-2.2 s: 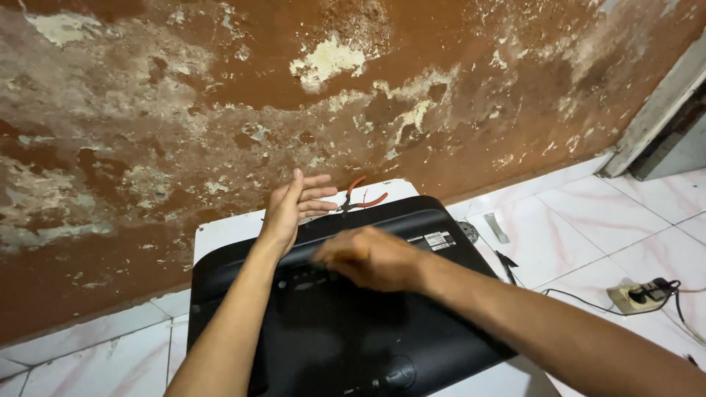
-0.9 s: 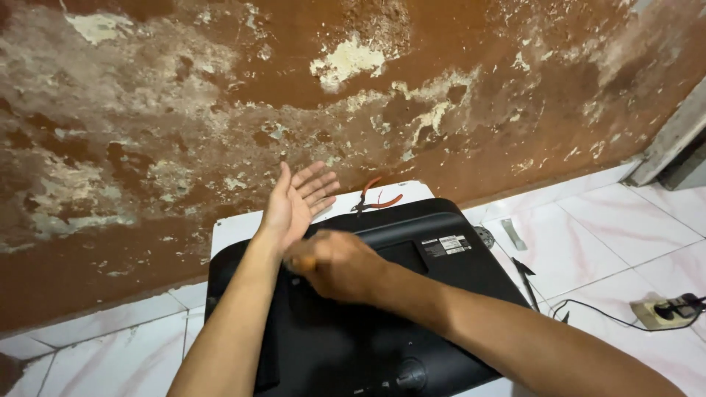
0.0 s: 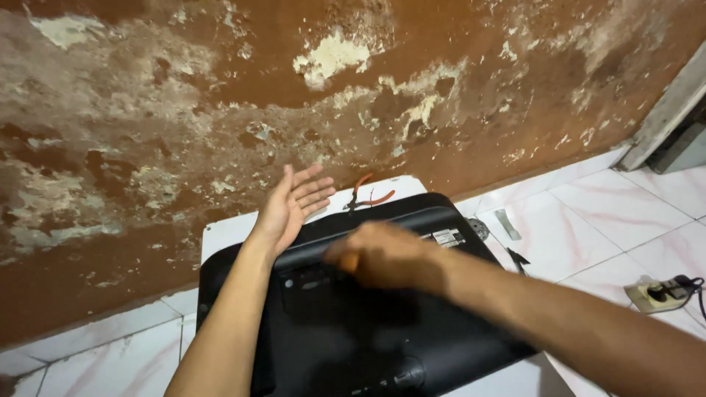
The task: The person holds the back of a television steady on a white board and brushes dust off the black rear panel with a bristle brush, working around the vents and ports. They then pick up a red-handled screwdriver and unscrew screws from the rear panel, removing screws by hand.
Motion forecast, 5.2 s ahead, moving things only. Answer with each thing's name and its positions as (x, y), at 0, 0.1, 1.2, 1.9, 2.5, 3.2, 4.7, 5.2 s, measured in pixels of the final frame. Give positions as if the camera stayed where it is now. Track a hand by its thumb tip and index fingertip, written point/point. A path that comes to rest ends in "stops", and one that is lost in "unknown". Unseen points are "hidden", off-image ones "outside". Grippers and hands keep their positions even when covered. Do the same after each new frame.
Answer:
orange-handled bristle brush: (350, 261) (370, 240) (313, 252) (337, 242) (394, 231) (286, 268) (395, 226) (404, 240)
right hand: (346, 271)/(341, 272) (377, 245)/(382, 251) (333, 291)/(329, 294) (341, 257)/(349, 249) (391, 252)/(411, 241) (283, 315)/(284, 302) (399, 241)/(401, 231) (418, 270)/(412, 276)

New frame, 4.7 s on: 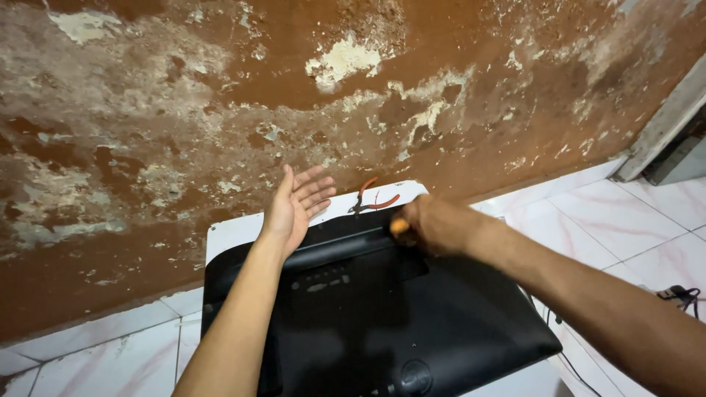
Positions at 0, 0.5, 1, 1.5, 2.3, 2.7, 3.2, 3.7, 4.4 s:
orange-handled bristle brush: (403, 229) (413, 243) (338, 253) (428, 220) (406, 226) (301, 267) (307, 275) (413, 232) (298, 260)
right hand: (406, 244)/(408, 235) (427, 273)/(421, 280) (333, 275)/(325, 276) (420, 243)/(424, 234) (406, 264)/(409, 258) (284, 306)/(272, 284) (284, 314)/(281, 301) (425, 236)/(433, 237) (311, 251)/(317, 252)

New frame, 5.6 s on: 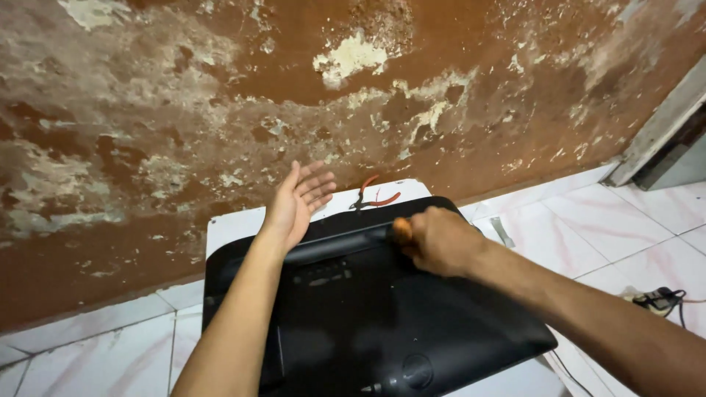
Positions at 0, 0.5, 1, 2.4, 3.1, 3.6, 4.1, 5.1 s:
orange-handled bristle brush: (404, 232) (411, 231) (306, 269) (434, 262) (446, 244) (447, 253) (396, 238) (505, 279)
left hand: (294, 162)/(319, 163) (318, 172)/(332, 176) (309, 174)/(327, 175) (369, 234)/(358, 209) (364, 218)/(353, 208) (369, 228)/(362, 202) (353, 193)/(361, 207) (371, 235)/(362, 205)
right hand: (402, 255)/(414, 245) (409, 268)/(412, 261) (300, 321)/(293, 301) (404, 249)/(394, 236) (434, 235)/(430, 216) (432, 246)/(424, 236) (398, 241)/(398, 221) (489, 304)/(476, 299)

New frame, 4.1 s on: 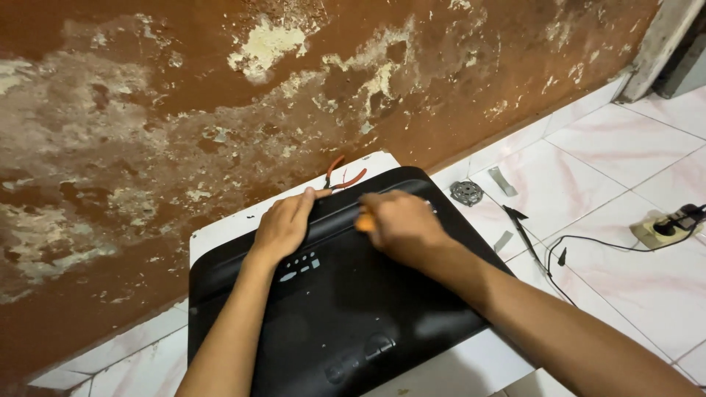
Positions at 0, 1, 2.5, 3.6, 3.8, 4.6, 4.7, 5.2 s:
orange-handled bristle brush: (365, 221) (463, 247) (348, 203) (328, 218) (325, 219) (327, 220) (328, 220) (334, 220)
black LG television: (333, 290) (333, 290) (332, 307) (330, 309) (328, 303) stops
left hand: (306, 188)/(326, 197) (335, 224)/(326, 195) (307, 197)/(306, 176) (160, 340)/(179, 309) outside outside (264, 396)/outside (192, 378)/(170, 362)
right hand: (367, 223)/(366, 203) (447, 276)/(437, 271) (338, 215)/(345, 214) (335, 231)/(329, 209) (330, 232)/(325, 211) (333, 232)/(328, 216) (333, 233)/(327, 216) (336, 232)/(334, 216)

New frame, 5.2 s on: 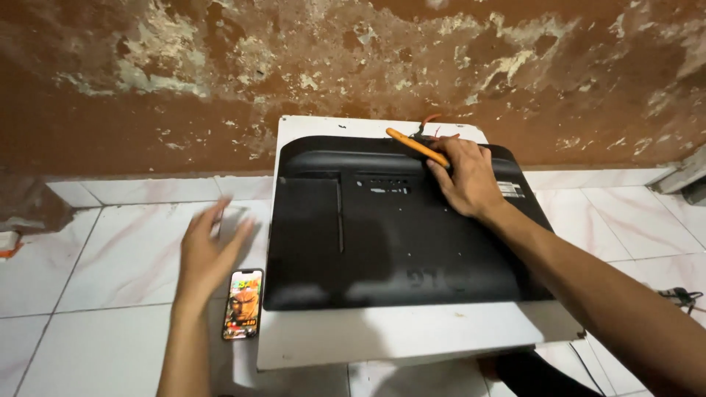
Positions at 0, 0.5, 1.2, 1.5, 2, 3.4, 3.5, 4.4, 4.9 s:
orange-handled bristle brush: (430, 153) (474, 132) (449, 145) (403, 159) (422, 140) (500, 165) (483, 181) (467, 232) (503, 235)
left hand: (253, 222)/(227, 202) (387, 139)/(379, 126) (398, 132)/(364, 144) (388, 126)/(367, 143) (394, 134)/(371, 151) (396, 158)/(380, 144) (394, 156)/(379, 143) (396, 162)/(378, 133) (397, 163)/(378, 131)
right hand: (428, 164)/(431, 149) (451, 149)/(455, 149) (419, 171)/(421, 168) (380, 172)/(368, 166) (389, 175)/(384, 172) (478, 197)/(472, 186) (447, 213)/(434, 207) (433, 267)/(417, 260) (467, 262)/(458, 251)

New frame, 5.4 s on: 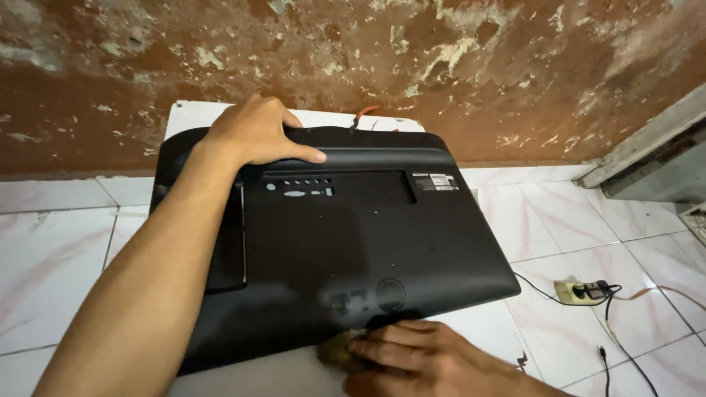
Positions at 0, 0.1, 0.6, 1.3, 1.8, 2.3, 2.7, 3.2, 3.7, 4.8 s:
orange-handled bristle brush: (370, 358) (401, 349) (431, 360) (383, 371) (366, 350) stops
red-handled screwdriver: hidden hidden hidden hidden hidden hidden hidden (383, 132) (409, 130) (593, 320)
left hand: (317, 163)/(296, 127) (318, 163)/(297, 128) (320, 163)/(297, 125) (321, 159)/(296, 135) (330, 158)/(299, 135) (338, 153)/(302, 137) (339, 157)/(304, 142) (336, 158)/(306, 147) (340, 159)/(306, 142) (333, 159)/(308, 139)
right hand: outside/(355, 384) (394, 366)/(380, 359) (424, 361)/(410, 338) (374, 366)/(379, 336) (368, 293)/(375, 259) (386, 125)/(390, 138) (387, 125)/(393, 143) (385, 133)/(384, 141) (444, 138)/(442, 142) (544, 317)/(552, 313)

